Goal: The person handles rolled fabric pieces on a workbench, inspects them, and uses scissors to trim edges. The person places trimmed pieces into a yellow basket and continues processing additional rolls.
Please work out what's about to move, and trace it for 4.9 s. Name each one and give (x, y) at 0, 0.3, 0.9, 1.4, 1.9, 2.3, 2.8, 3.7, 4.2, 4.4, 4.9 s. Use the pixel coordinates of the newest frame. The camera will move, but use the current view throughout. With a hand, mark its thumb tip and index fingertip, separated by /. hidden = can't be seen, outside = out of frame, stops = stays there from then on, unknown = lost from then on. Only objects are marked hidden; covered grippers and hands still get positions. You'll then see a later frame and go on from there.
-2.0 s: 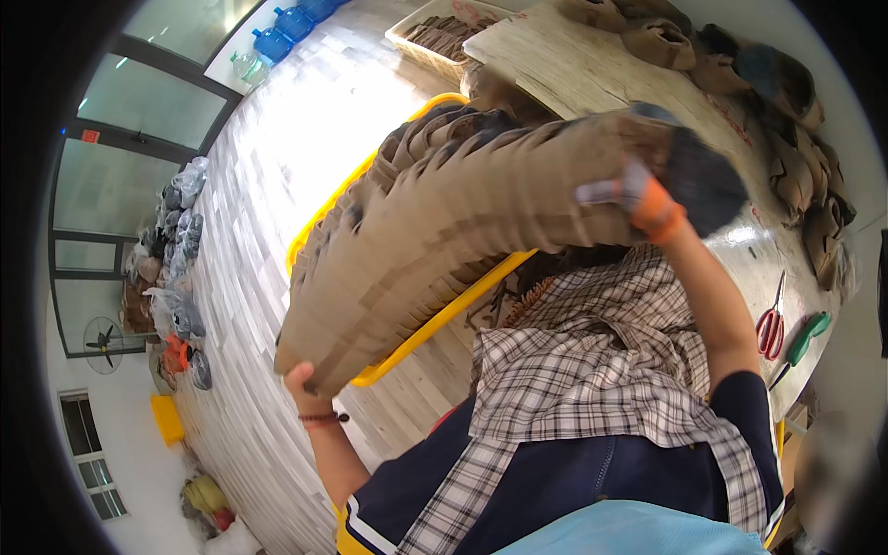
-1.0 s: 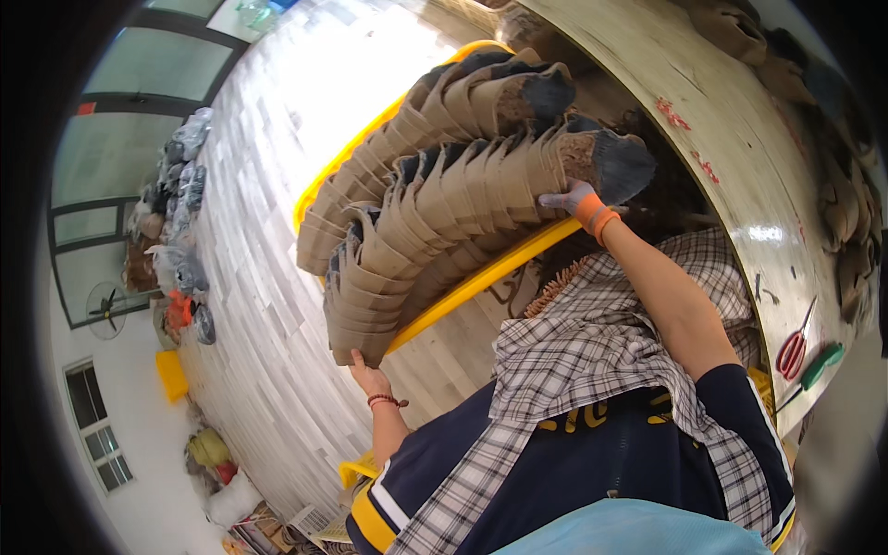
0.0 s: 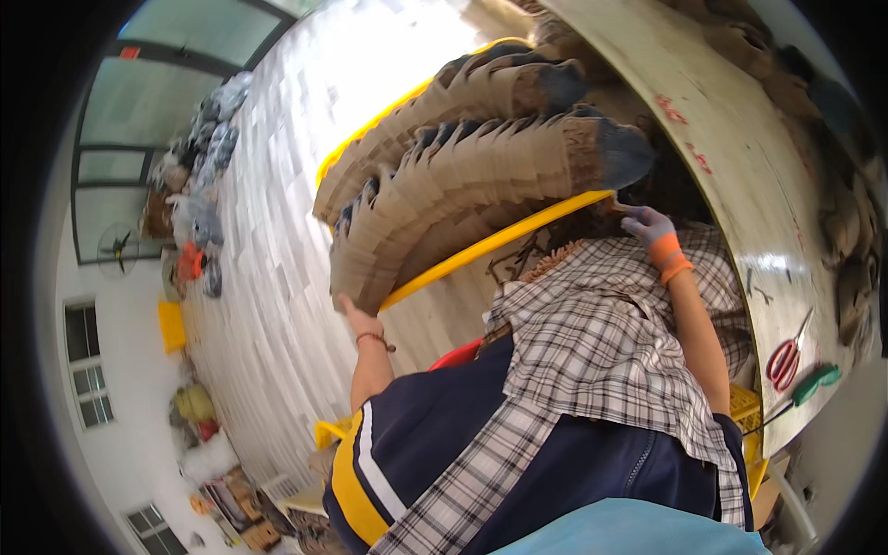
long stack of nested brown boot uppers: (451, 180) (444, 181) (444, 181) (444, 181) (444, 181) (444, 181) (444, 181) (443, 174) (441, 171) (432, 178) (433, 188)
short stack of nested brown boot uppers: hidden hidden hidden hidden hidden hidden hidden (574, 149) (596, 146) (625, 153) (781, 210)
left hand: (340, 293)/(354, 294) (320, 314)/(329, 323) (333, 244)/(320, 238) (347, 235)/(353, 212) (394, 189)/(381, 159) (424, 170)/(404, 165) (441, 158)/(482, 136) (516, 161)/(490, 147) (506, 168)/(489, 151) (513, 171)/(503, 141) (409, 211)/(401, 214)
right hand: (624, 220)/(625, 209) (633, 227)/(635, 217) (639, 240)/(643, 224) (639, 241)/(642, 225) (639, 243)/(645, 229) (640, 245)/(645, 232) (640, 245)/(644, 233) (521, 176)/(541, 163) (540, 167)/(558, 159) (592, 176)/(605, 162) (779, 192)/(783, 186)

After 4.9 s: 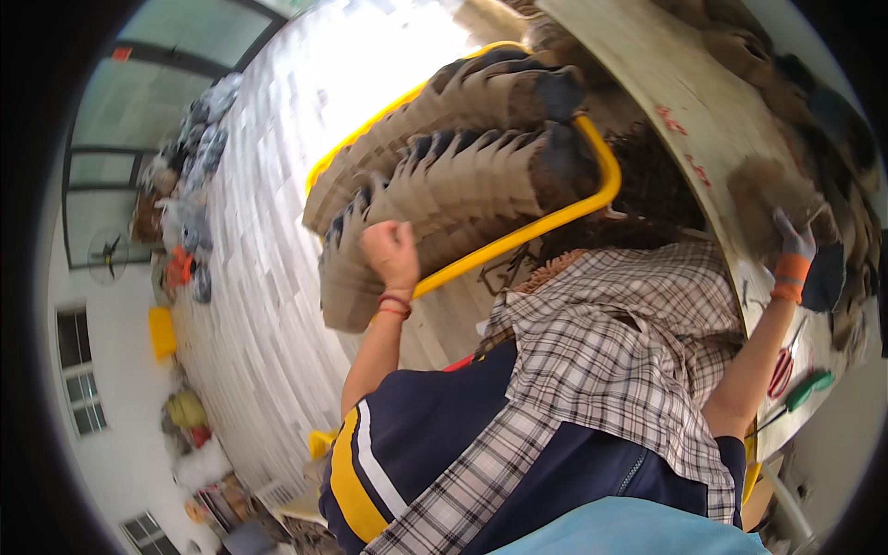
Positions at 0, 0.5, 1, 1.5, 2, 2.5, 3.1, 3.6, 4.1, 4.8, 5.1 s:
long stack of nested brown boot uppers: (430, 201) (418, 205) (422, 208) (453, 194) (537, 192) stops
short stack of nested brown boot uppers: (784, 229) (791, 218) (791, 218) (791, 218) (791, 218) (791, 218) (791, 218) (791, 218) (765, 213) (770, 206) (770, 206)
brown fur-lined boot upper: (736, 54) (736, 54) (736, 54) (736, 54) (736, 54) (736, 54) (784, 112) (844, 326) (811, 255) (799, 272) (799, 272)
brown fur-lined boot upper: hidden hidden hidden hidden (684, 7) (684, 7) (684, 7) (684, 7) (684, 7) (688, 14) (742, 81)
left hand: (406, 225)/(397, 228) (322, 314)/(335, 303) (326, 320)/(335, 301) (359, 294)/(369, 282) (301, 277)/(305, 283) (684, 49)/(692, 37) (763, 100)/(773, 97) (786, 154)/(781, 139) (798, 200)/(796, 190) (677, 15)/(679, 10) (721, 73)/(723, 68)
right hand: (783, 211)/(786, 204) (540, 178)/(542, 182) (492, 195)/(513, 192) (513, 182)/(541, 190) (674, 237)/(695, 212) (780, 327)/(797, 330) (789, 246)/(810, 240) (840, 291)/(847, 291) (796, 227)/(793, 216) (796, 292)/(797, 278) (796, 349)/(802, 347)

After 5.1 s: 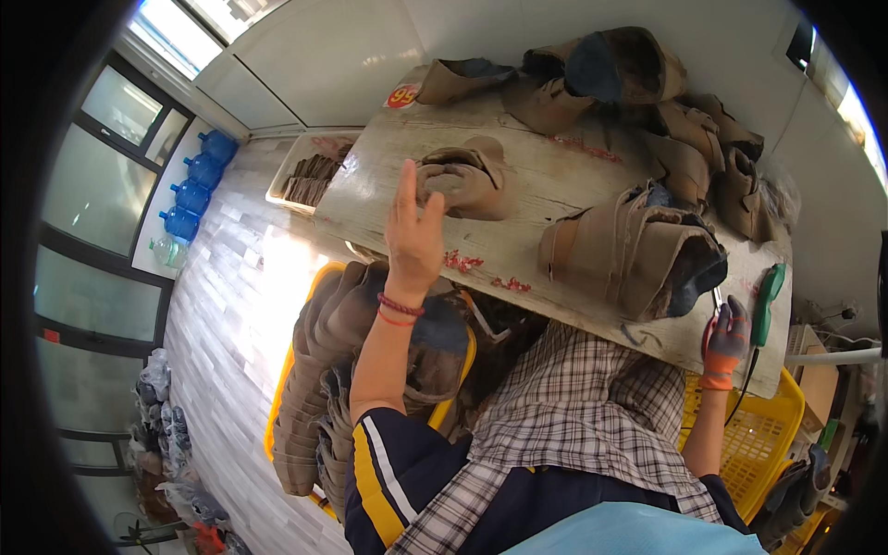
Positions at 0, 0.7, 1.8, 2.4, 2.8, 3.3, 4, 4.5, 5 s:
short stack of nested brown boot uppers: (586, 247) (586, 247) (586, 247) (586, 247) (618, 279) (633, 292) (633, 292) (633, 292) (635, 284)
brown fur-lined boot upper: (465, 180) (636, 339) (590, 343) (706, 365) (715, 328) (718, 352) (712, 337) stops
brown fur-lined boot upper: (624, 67) (624, 67) (624, 67) (624, 67) (624, 67) (624, 67) (745, 98) (786, 428) (735, 350)
red-handled scissors: (716, 316) (711, 314) (700, 306) (739, 384) stops
left hand: (438, 204)/(436, 196) (552, 357)/(566, 348) (510, 340)/(521, 326) (633, 309)/(629, 303) (642, 246)/(635, 222) (661, 159)/(659, 158) (698, 173)/(718, 167) (696, 467)/(722, 470) (680, 253)/(670, 224)
right hand: (723, 309)/(729, 298) (710, 335)/(724, 323) (700, 324)/(714, 312) (685, 358)/(693, 340) (683, 309)/(685, 291) (693, 358)/(685, 327) (717, 421)/(729, 401) (693, 462)/(727, 439) (690, 335)/(695, 315)

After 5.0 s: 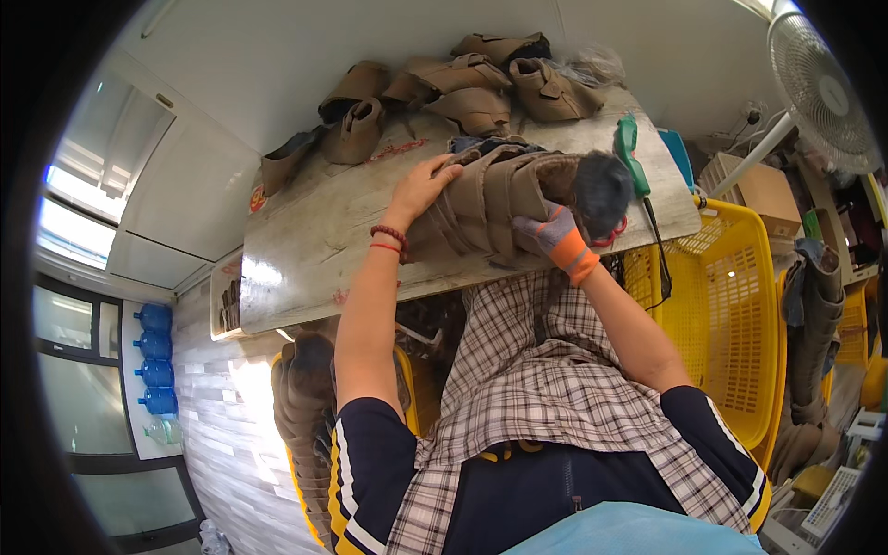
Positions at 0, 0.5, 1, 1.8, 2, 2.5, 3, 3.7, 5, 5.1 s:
short stack of nested brown boot uppers: (437, 215) (416, 216) (416, 216) (416, 216) (440, 209) (416, 219) stops
brown fur-lined boot upper: (562, 198) (545, 187) (531, 188) (531, 188) (531, 188) (531, 188) hidden hidden hidden hidden
brown fur-lined boot upper: (354, 133) (354, 133) (369, 139) (624, 222) (591, 208) (574, 199) (570, 212) stops
brown fur-lined boot upper: (355, 86) (355, 86) (355, 86) (355, 86) (355, 86) (355, 86) (357, 90) (312, 176) (545, 127) (583, 128)
left hand: (457, 168)/(450, 156) (389, 147)/(382, 136) (345, 173)/(343, 166) (508, 192)/(501, 184) (470, 156)/(462, 144) (416, 126)/(428, 135) (373, 82)/(375, 83) (314, 190)/(289, 198) (482, 234)/(482, 212) (509, 249)/(511, 225)
right hand: (516, 219)/(516, 203) (525, 232)/(515, 211) (551, 242)/(542, 222) (603, 234)/(608, 209) (542, 216)/(544, 202) (536, 239)/(528, 204) (557, 261)/(549, 240) (551, 274)/(549, 244) (631, 217)/(595, 175) (649, 221)/(610, 179)

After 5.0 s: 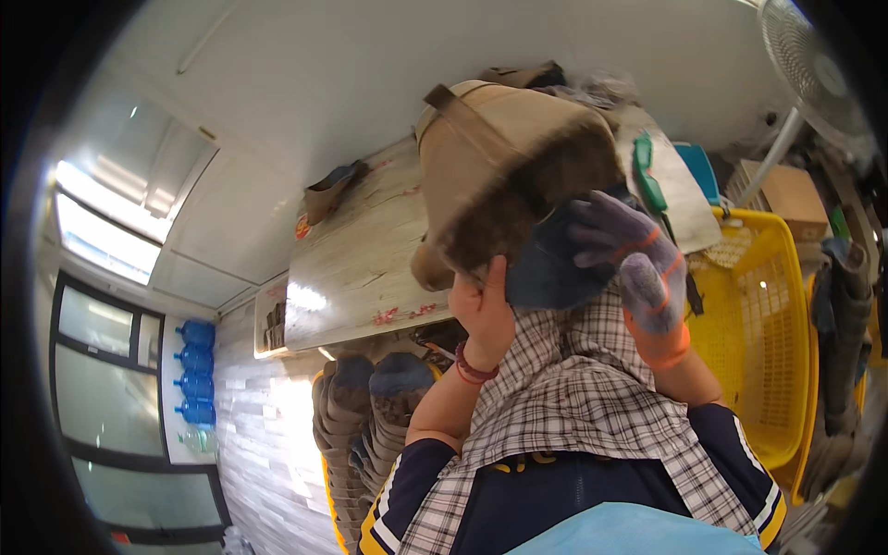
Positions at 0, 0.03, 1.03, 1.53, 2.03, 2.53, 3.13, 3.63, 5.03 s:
brown fur-lined boot upper: (516, 187) (543, 183) (654, 289) (651, 329) (638, 334) (646, 335) stops
left hand: (502, 268)/(502, 247) (530, 281)/(530, 258) (611, 279)/(596, 254) (622, 320)/(623, 307) (628, 339)/(632, 339) (630, 339)/(635, 338) (620, 336)/(632, 323) (615, 335)/(625, 320) (629, 329)/(631, 322)
right hand: (639, 248)/(604, 206) (659, 249)/(621, 208) (694, 294)/(668, 265) (651, 335)/(651, 314) (667, 365)/(663, 346) (649, 196)/(648, 186) (644, 236)/(643, 229) (648, 250)/(650, 235) (737, 328)/(738, 296)

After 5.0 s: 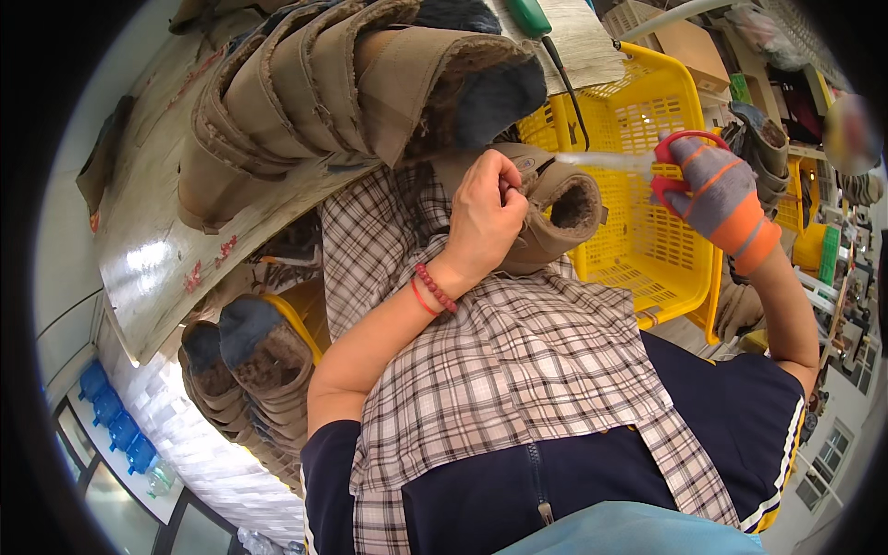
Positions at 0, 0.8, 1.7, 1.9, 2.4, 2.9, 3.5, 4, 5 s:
short stack of nested brown boot uppers: (222, 160) (222, 160) (222, 160) (222, 160) (258, 130) (261, 134) (273, 187) (273, 187) (210, 146)
brown fur-lined boot upper: (541, 208) (539, 207) (532, 211) (528, 218) (540, 124) (491, 0) (523, 20) stops
brown fur-lined boot upper: (103, 157) (103, 157) (103, 157) (103, 157) (103, 157) (103, 157) (95, 157) hidden (648, 122)
red-handled scissors: (659, 164) (613, 187) (664, 40) stops
left hand: (511, 189)/(512, 179) (516, 190)/(515, 182) (463, 191)/(464, 182) (444, 197)/(434, 189) (239, 84)/(216, 66) (222, 79)/(211, 67) (90, 204)/(86, 194) unknown
right hand: (668, 190)/(671, 152) (639, 204)/(640, 167) (599, 77)/(603, 75) (571, 192)/(561, 183) (485, 114)/(486, 90) (445, 37)/(425, 12) (515, 116)/(504, 92) (537, 95)/(542, 52) (761, 155)/(722, 95)

